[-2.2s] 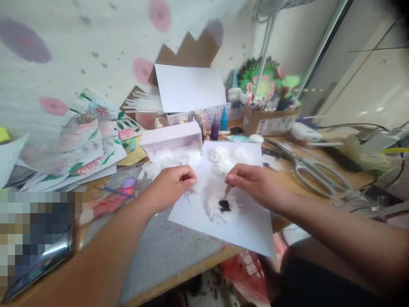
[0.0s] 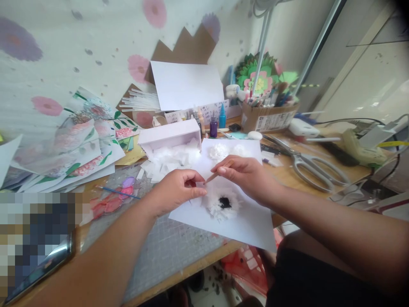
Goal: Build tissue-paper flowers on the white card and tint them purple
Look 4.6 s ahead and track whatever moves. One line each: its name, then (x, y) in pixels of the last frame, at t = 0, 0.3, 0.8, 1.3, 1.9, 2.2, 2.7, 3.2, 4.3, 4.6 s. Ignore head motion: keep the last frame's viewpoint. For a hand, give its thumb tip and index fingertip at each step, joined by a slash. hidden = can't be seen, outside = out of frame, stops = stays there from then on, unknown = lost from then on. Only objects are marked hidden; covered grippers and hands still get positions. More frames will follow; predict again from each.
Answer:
pointed wooden stick: (212, 177) (228, 191) (230, 182) (224, 192) (231, 193) (228, 188) (230, 188) (220, 197) (226, 193) (223, 192)
white tissue-paper piece: (208, 190) (212, 191) (224, 201) hidden hidden hidden hidden hidden hidden hidden
left hand: (207, 190)/(205, 188) (208, 184)/(209, 187) (217, 196)/(215, 199) (211, 199)/(209, 193) (202, 201)/(201, 202) (212, 197)/(212, 200) (215, 198)/(215, 205) (199, 193)/(206, 194) (198, 200)/(196, 194) (197, 197)/(195, 197)
right hand: (216, 169)/(214, 177) (224, 177)/(227, 188) (228, 169)/(230, 179) (220, 185)/(225, 194) (226, 179)/(232, 191) (226, 176)/(229, 186) (229, 175)/(233, 187) (218, 192)/(222, 200) (222, 183)/(227, 194) (219, 182)/(223, 193)

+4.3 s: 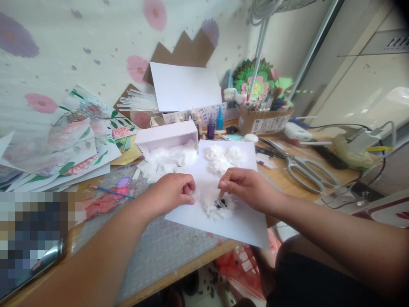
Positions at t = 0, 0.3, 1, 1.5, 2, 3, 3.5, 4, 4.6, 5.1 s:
pointed wooden stick: (222, 194) (219, 192) (217, 185) (211, 183) (222, 190) (219, 193) (222, 195) (220, 190) (222, 189) (224, 193)
white tissue-paper piece: hidden hidden (200, 196) (206, 204) (220, 207) (212, 206) (211, 205) (214, 205) (216, 208) (218, 208)
left hand: (194, 201)/(192, 195) (193, 198)/(191, 197) (200, 189)/(196, 194) (196, 183)/(193, 186) (216, 202)/(218, 206) (205, 223)/(206, 202) (201, 204)/(201, 208) (205, 208)/(205, 209) (216, 200)/(214, 206) (215, 200)/(216, 203)
right hand: (218, 184)/(222, 195) (215, 183)/(219, 194) (220, 175)/(220, 183) (214, 171)/(216, 180) (220, 180)/(222, 188) (217, 180)/(221, 189) (219, 184)/(223, 193) (219, 179)/(223, 187) (221, 177)/(224, 186) (222, 181)/(227, 192)

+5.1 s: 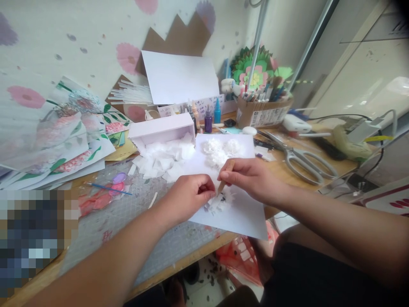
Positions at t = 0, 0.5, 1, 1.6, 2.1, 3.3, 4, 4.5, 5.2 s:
pointed wooden stick: (221, 187) (215, 193) (221, 184) (232, 177) (225, 182) (218, 188) (219, 184) (226, 180) (230, 182)
left hand: (213, 194)/(213, 197) (207, 216)/(203, 199) (199, 203)/(200, 196) (219, 201)/(221, 196) (208, 192)/(212, 194) (208, 192)/(211, 195) (215, 196)/(213, 195) (196, 220)/(190, 197) (222, 194)/(222, 198)
right hand: (219, 174)/(224, 185) (212, 187)/(216, 194) (220, 171)/(224, 182) (231, 161)/(233, 172) (224, 170)/(228, 181) (215, 178)/(221, 186) (217, 171)/(222, 180) (226, 164)/(229, 174) (227, 171)/(229, 179)

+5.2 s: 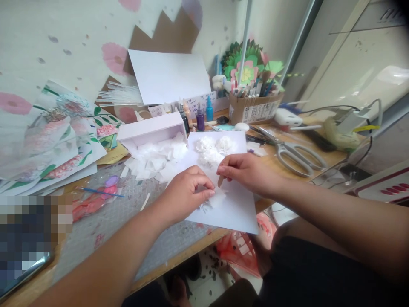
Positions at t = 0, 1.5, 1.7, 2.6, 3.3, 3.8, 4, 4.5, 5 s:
white tissue-paper piece: hidden hidden hidden hidden (174, 176) (214, 197) (216, 197) (213, 197) hidden
left hand: (213, 191)/(214, 196) (209, 193)/(209, 191) (211, 192)/(210, 191) (170, 184)/(173, 186) (169, 170)/(170, 175) (210, 191)/(208, 196) (210, 192)/(211, 198) (208, 187)/(209, 193) (207, 198)/(206, 194)
right hand: (217, 169)/(219, 177) (211, 169)/(216, 178) (212, 165)/(217, 175) (218, 161)/(224, 172) (218, 160)/(224, 171) (215, 174)/(218, 181) (217, 169)/(220, 177) (215, 177)/(216, 185) (218, 164)/(221, 174)

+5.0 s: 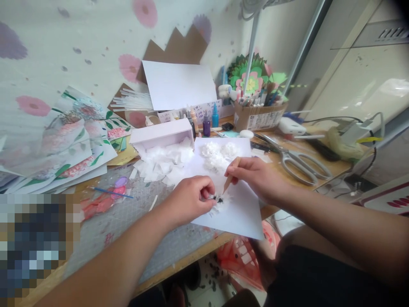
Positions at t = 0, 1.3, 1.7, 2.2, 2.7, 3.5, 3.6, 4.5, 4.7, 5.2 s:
pointed wooden stick: (228, 181) (225, 180) (220, 178) (218, 182) (209, 175) (227, 182) (228, 184) (232, 183) (228, 187) (222, 190)
white tissue-paper piece: hidden (176, 179) (182, 181) (204, 198) (194, 191) (180, 182) (184, 182) (224, 201) (222, 200) (213, 194)
left hand: (214, 202)/(212, 199) (178, 172)/(173, 175) (185, 168)/(180, 173) (206, 190)/(199, 185) (163, 175)/(166, 176) (179, 174)/(178, 177) (183, 175)/(182, 178) (218, 192)/(223, 197) (217, 192)/(223, 196) (195, 171)/(197, 171)
right hand: (225, 169)/(228, 179) (224, 167)/(228, 177) (222, 167)/(225, 176) (225, 169)/(224, 172) (218, 161)/(216, 166) (230, 170)/(230, 180) (229, 174)/(230, 183) (232, 172)/(233, 179) (227, 178)/(230, 186) (220, 185)/(224, 194)

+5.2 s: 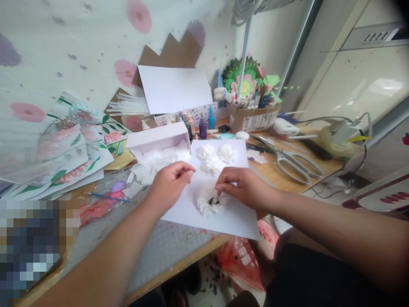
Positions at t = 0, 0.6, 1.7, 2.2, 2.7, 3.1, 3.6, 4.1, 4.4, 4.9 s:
pointed wooden stick: (219, 192) (220, 193) (223, 187) (220, 191) (221, 191) (222, 191) (222, 190) (215, 207) (213, 202) (214, 196)
white tissue-paper piece: hidden (170, 171) (205, 194) (203, 200) (204, 206) (197, 212) (205, 212) (206, 212) (204, 209) (209, 207)
left hand: (192, 173)/(194, 174) (168, 173)/(172, 167) (205, 193)/(200, 186) (192, 198)/(208, 193) (197, 209)/(207, 205) (202, 226)/(209, 216) (202, 206)/(202, 210) (199, 212)/(203, 215) (203, 204)/(205, 208) (209, 205)/(214, 204)
right hand: (217, 187)/(220, 195) (217, 186)/(221, 195) (222, 176)/(224, 185) (218, 182)/(222, 190) (220, 180)/(224, 188) (220, 180)/(224, 189) (220, 180)/(224, 188) (218, 202)/(219, 208) (217, 197)/(214, 203) (216, 187)/(216, 195)

